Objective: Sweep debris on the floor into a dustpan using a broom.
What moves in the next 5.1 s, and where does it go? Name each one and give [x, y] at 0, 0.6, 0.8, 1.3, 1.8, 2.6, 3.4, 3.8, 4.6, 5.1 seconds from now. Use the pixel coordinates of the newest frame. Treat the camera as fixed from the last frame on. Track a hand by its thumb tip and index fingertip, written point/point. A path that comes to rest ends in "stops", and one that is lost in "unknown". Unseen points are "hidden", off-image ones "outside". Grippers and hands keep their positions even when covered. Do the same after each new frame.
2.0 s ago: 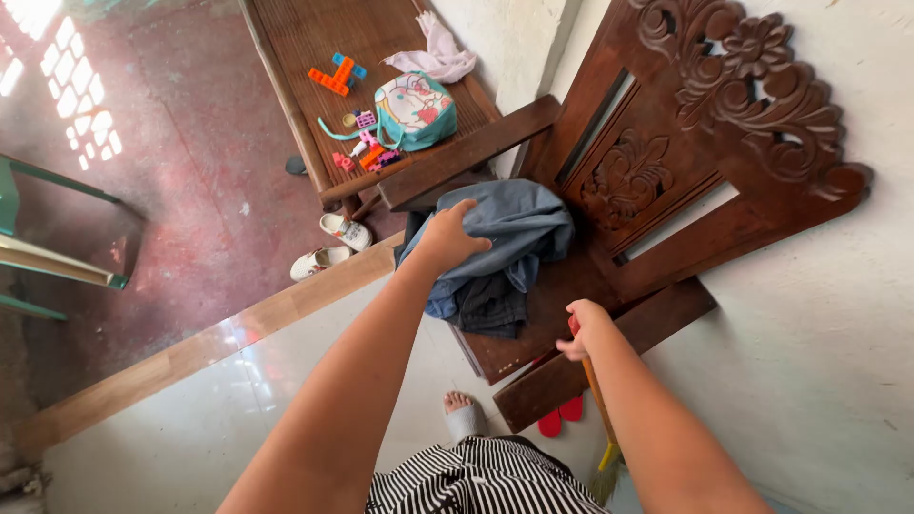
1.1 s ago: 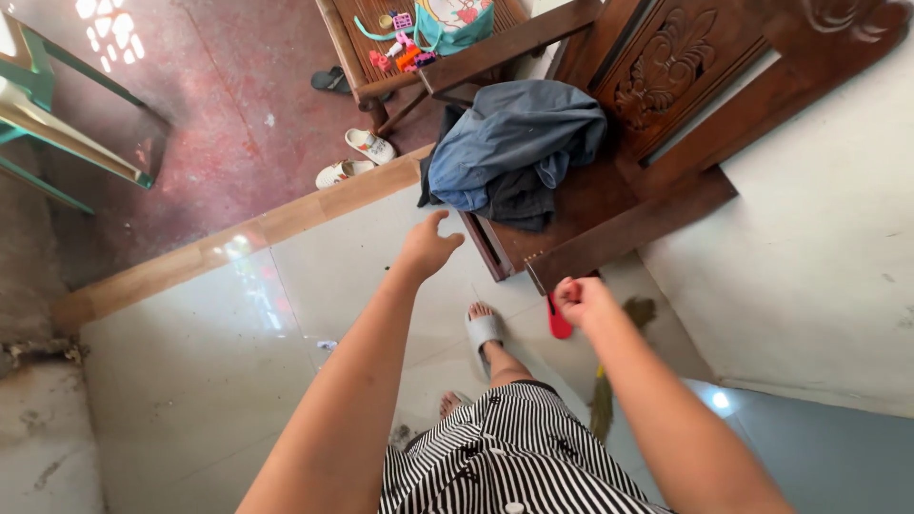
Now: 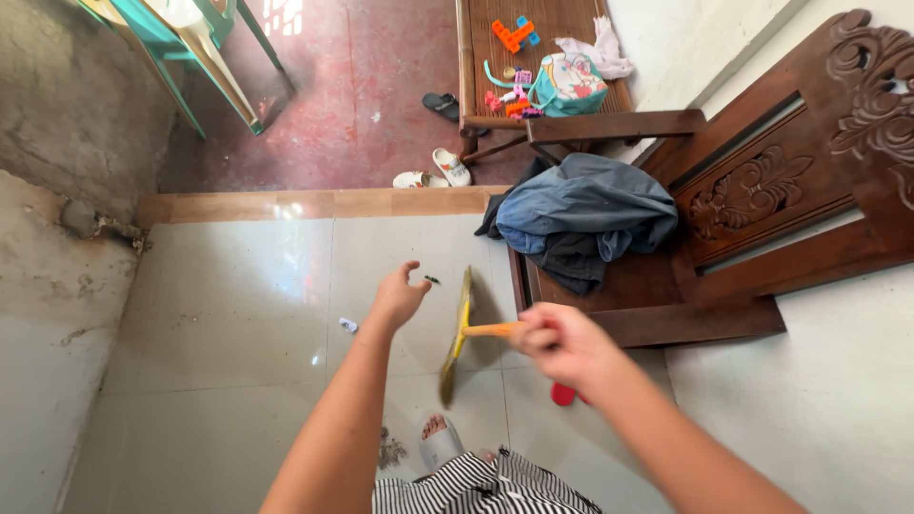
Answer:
grass broom with orange handle: [478, 331] [464, 271] [437, 261] [473, 183] [457, 171] [431, 371] [372, 440] [362, 377] outside [409, 352]
pile of dust and debris: [390, 451] [390, 451] [390, 451] [390, 451] [390, 451] [390, 451] [390, 451] [390, 451] [390, 451] [333, 355]
left hand: [428, 285]/[415, 265] [363, 243]/[350, 225] [361, 225]/[349, 211] [382, 201]/[365, 192] [387, 224]/[364, 223] [336, 357]/[309, 358] [310, 512]/[290, 510] [313, 487]/[298, 481] [323, 507]/[304, 503] [332, 450]/[315, 445]
right hand: [531, 318]/[522, 324] [419, 289]/[430, 285] [402, 241]/[416, 238] [515, 167]/[512, 178] [440, 135]/[454, 130] [397, 368]/[405, 367] [387, 315]/[395, 320] [383, 289]/[390, 293] [419, 456]/[437, 483] [431, 264]/[442, 288]

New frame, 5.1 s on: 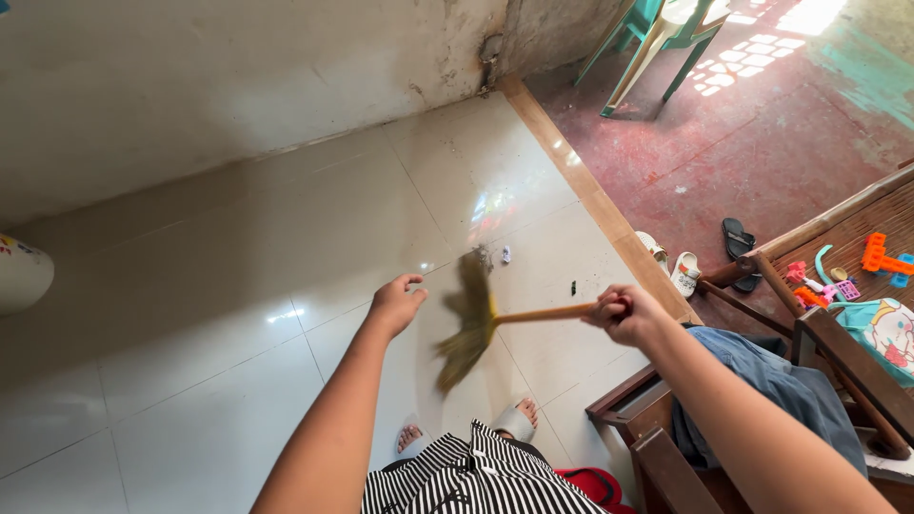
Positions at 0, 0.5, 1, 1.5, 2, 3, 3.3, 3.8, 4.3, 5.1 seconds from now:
grass broom with orange handle: [511, 318] [530, 276] [435, 341] [603, 296] [537, 217] [482, 125] [407, 56] [409, 91] [506, 41] [494, 33]
pile of dust and debris: [483, 260] [551, 243] [551, 243] [603, 237] [539, 236] stops
left hand: [424, 292]/[419, 280] [421, 279]/[418, 267] [417, 288]/[414, 277] [504, 269]/[499, 261] [475, 227]/[472, 218] [417, 116]/[418, 114] [405, 95]/[404, 91] [395, 56]/[392, 55] [466, 24]/[468, 27] [476, 1]/[479, 4]
right hand: [598, 299]/[579, 321] [571, 297]/[572, 307] [517, 334]/[501, 347] [689, 294]/[673, 307] [586, 243]/[593, 251] [501, 143]/[508, 148] [437, 68]/[437, 79] [457, 87]/[462, 88] [533, 47]/[537, 52] [528, 55]/[518, 60]

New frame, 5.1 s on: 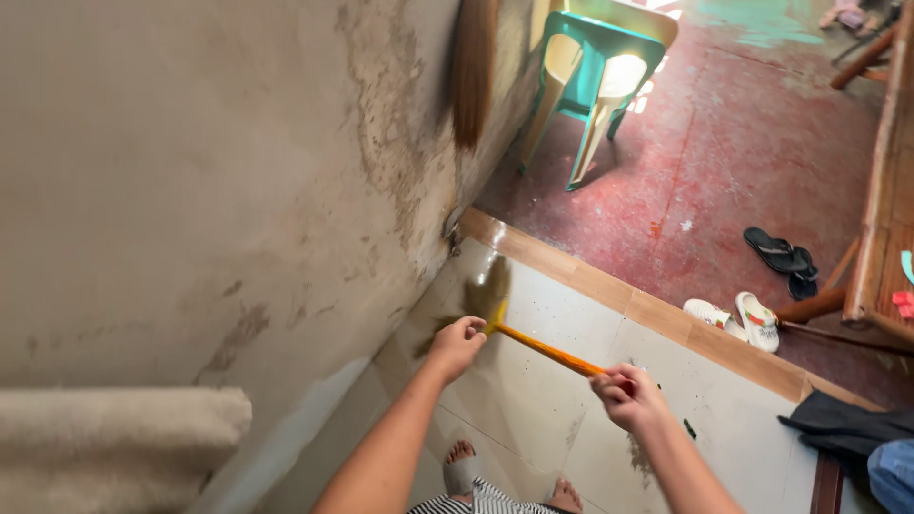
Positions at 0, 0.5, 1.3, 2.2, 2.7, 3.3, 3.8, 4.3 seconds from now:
grass broom with orange handle: [517, 336] [519, 258] [577, 237] [612, 294] [585, 270] [620, 314] [598, 245] [540, 210]
left hand: [482, 335]/[480, 324] [498, 263]/[496, 252] [512, 240]/[508, 230] [553, 250]/[553, 242] [575, 248]/[573, 239] [592, 258]/[590, 248] [570, 231]/[566, 220] [542, 214]/[536, 203]
right hand: [605, 367]/[586, 372] [558, 283]/[566, 289] [602, 255]/[609, 261] [695, 330]/[672, 336] [600, 295]/[603, 299] [712, 353]/[693, 359] [627, 271]/[630, 276] [570, 223]/[576, 223]

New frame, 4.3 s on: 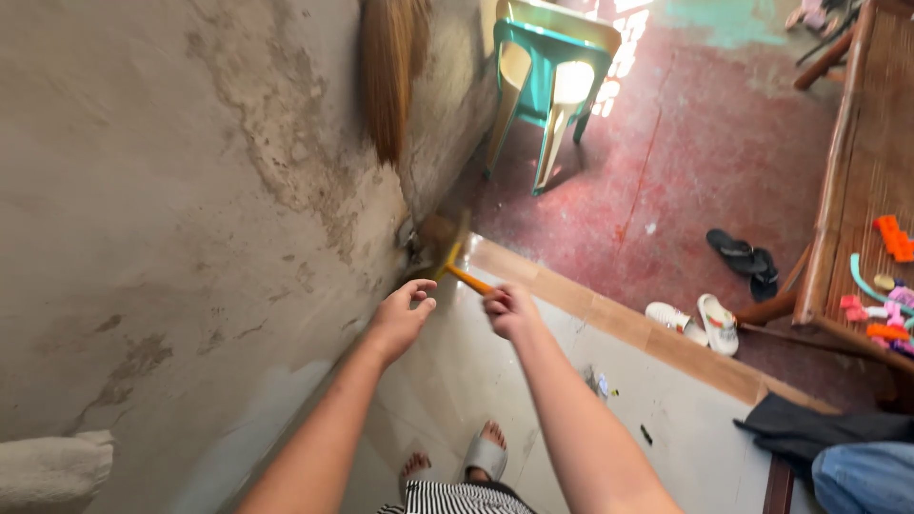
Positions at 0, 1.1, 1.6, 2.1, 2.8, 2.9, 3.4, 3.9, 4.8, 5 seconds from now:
grass broom with orange handle: [460, 274] [600, 338] [658, 456] [844, 500] [811, 439] [828, 420] [807, 414] [735, 380] [739, 473] [730, 419]
pile of dust and debris: [596, 384] [596, 384] [596, 384] [596, 384] [596, 384] [596, 384] [596, 384] [596, 384] [596, 384] [758, 365]
left hand: [432, 303]/[432, 287] [514, 363]/[519, 347] [532, 367]/[538, 353] [607, 371]/[612, 358] [674, 318]/[674, 313] [691, 314]/[692, 308] [688, 292]/[693, 291] [694, 294]/[697, 293] [719, 298]/[722, 298] [737, 310]/[739, 313]
right hand: [493, 288]/[500, 289] [668, 417]/[664, 417] outside outside outside outside [760, 481]/[755, 494] [711, 449]/[717, 458] [671, 469]/[670, 471] [696, 462]/[696, 470]

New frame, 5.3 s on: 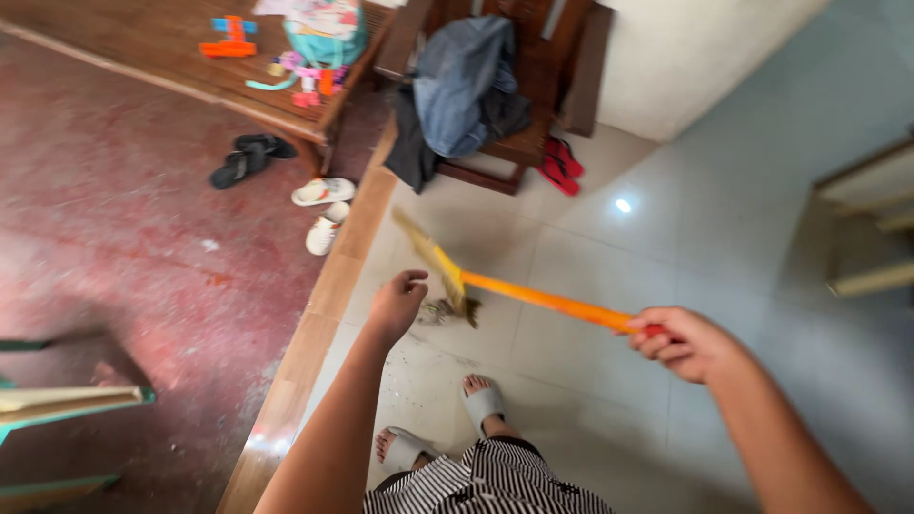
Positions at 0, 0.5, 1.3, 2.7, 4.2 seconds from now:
grass broom with orange handle: [500, 287] [604, 308] [450, 342] [455, 334] [474, 413]
left hand: [423, 288]/[423, 276] [443, 297]/[444, 286] [413, 287]/[415, 277] [456, 349]/[450, 269] outside
right hand: [636, 323]/[620, 330] [628, 353]/[636, 355] [498, 366]/[513, 368] [499, 335]/[481, 356] [529, 366]/[536, 364]

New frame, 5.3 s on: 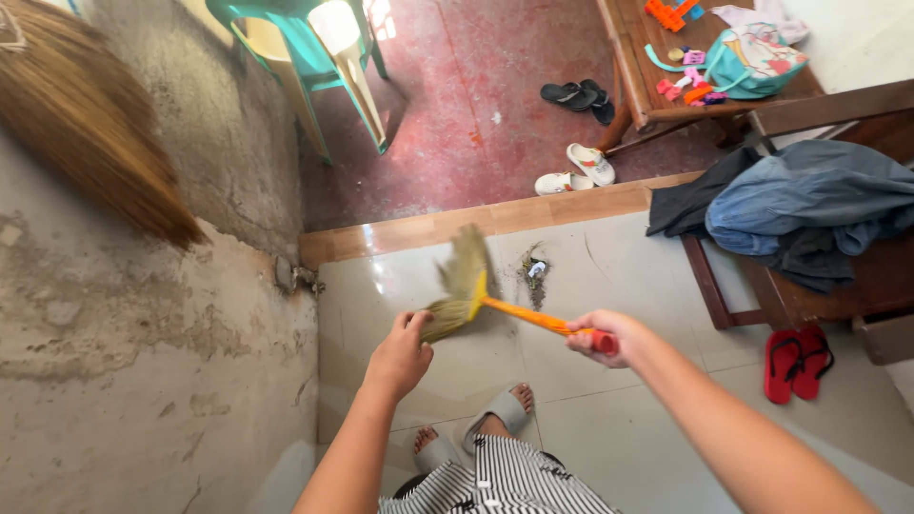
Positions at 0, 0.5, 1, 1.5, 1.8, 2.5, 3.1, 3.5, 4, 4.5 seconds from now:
grass broom with orange handle: [503, 307] [499, 349] [514, 388] [639, 329] [654, 386] [676, 354] outside [800, 316] [678, 327] [866, 356]
pile of dust and debris: [534, 276] [534, 276] [534, 276] [534, 276] [534, 276] [534, 276] [534, 276] [534, 276] [659, 312] [667, 304]
left hand: [425, 348]/[429, 318] [452, 345]/[461, 315] [479, 357]/[482, 331] [573, 368]/[570, 340] [580, 374]/[575, 345] [596, 409]/[591, 380] [732, 384]/[731, 360] [673, 386]/[671, 359] [637, 367]/[633, 343] [668, 331]/[670, 306]
right hand: [564, 324]/[565, 339] [569, 414]/[580, 427] [595, 407]/[601, 414] [717, 355]/[733, 359] [781, 390]/[789, 399] [768, 371]/[775, 368] outside [797, 358]/[803, 365] [722, 372]/[728, 378] outside

